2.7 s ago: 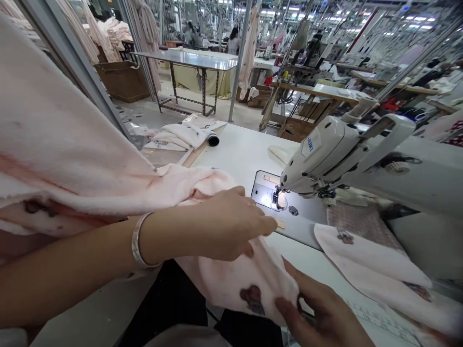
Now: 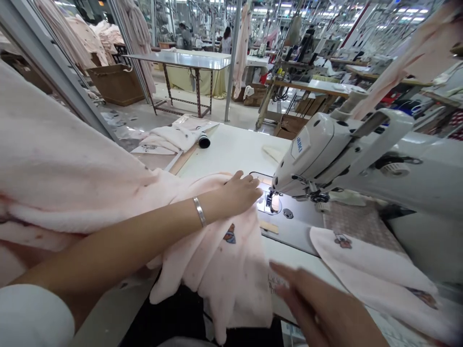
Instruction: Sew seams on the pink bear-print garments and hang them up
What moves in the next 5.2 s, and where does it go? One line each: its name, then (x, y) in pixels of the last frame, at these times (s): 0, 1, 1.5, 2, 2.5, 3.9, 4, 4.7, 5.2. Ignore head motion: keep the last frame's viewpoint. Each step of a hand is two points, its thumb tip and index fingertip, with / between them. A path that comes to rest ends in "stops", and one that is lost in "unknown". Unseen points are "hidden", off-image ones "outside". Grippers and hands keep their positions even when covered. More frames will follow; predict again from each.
pink bear-print garment: (156, 198) (165, 202) (170, 196) (175, 191) (180, 199) (172, 173) (170, 174) (169, 174) (167, 176)
left hand: (246, 192)/(250, 198) (258, 254)/(257, 231) (269, 231)/(269, 211) (270, 232)/(271, 210) (257, 231)/(263, 233) (263, 220)/(257, 212) (253, 222)/(252, 220) (257, 228)/(258, 231) (261, 221)/(264, 213)

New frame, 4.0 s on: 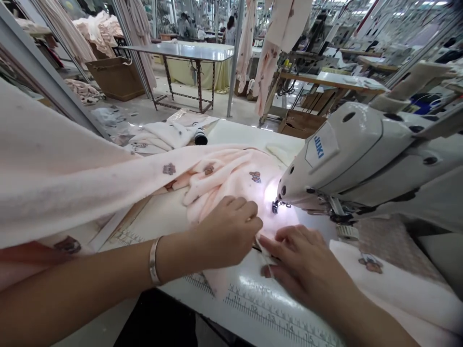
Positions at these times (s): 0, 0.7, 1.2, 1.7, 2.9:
pink bear-print garment: (156, 178) (154, 179) (152, 181) (162, 179) (167, 203)
left hand: (253, 239)/(251, 236) (258, 245)/(259, 249) (262, 237)/(266, 226) (266, 224)/(269, 217) (251, 253)/(254, 242)
right hand: (267, 265)/(260, 241) (275, 256)/(270, 254) (275, 254)/(267, 246) (279, 243)/(272, 240) (285, 246)/(274, 235)

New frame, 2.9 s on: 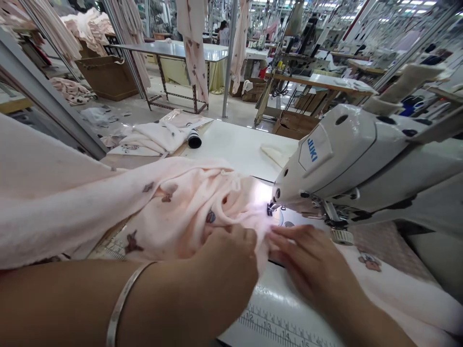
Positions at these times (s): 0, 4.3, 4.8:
pink bear-print garment: (159, 207) (115, 231) (111, 243)
small pink bear-print fabric piece: (402, 297) (402, 297) (336, 298)
left hand: (247, 257)/(250, 245) (270, 274)/(267, 230) outside/(308, 258)

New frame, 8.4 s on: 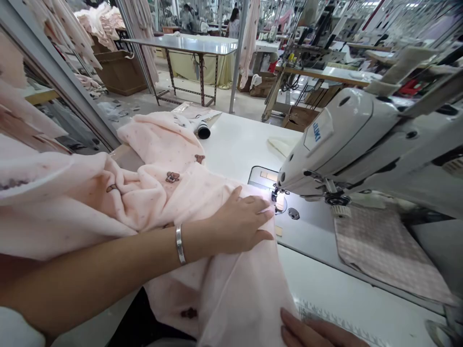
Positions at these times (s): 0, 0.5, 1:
pink bear-print garment: (156, 202) (160, 197) (167, 212)
small pink bear-print fabric piece: (246, 284) (248, 275) (261, 286)
left hand: (273, 236)/(274, 217) (275, 224)/(273, 208) (276, 265)/(269, 240)

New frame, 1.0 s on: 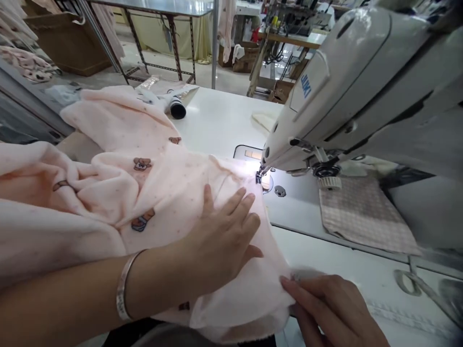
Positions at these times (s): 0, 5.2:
pink bear-print garment: (137, 207) (117, 195)
left hand: (264, 247)/(256, 222) (255, 235)/(251, 195)

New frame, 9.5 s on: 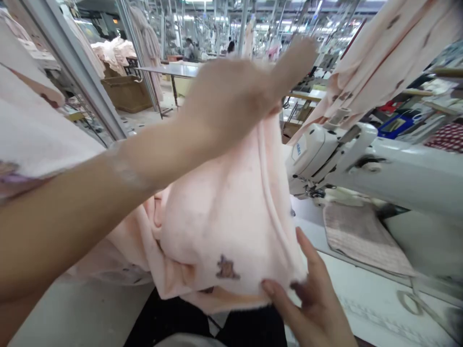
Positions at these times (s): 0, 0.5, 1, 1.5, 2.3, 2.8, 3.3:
pink bear-print garment: (192, 217) (176, 194) (177, 199) (173, 198) (174, 196) (170, 206) (175, 208)
left hand: (263, 113)/(265, 104) (265, 216)/(262, 218) (260, 210)/(264, 214) (251, 207)/(251, 213) (259, 216)/(259, 217) (261, 215)/(260, 214) (266, 214)/(269, 215)
right hand: (273, 275)/(296, 232) (273, 255)/(266, 244) (265, 260)/(258, 249) (280, 269)/(276, 271) (272, 259)/(264, 261) (268, 261)/(258, 255) (273, 260)/(265, 262)

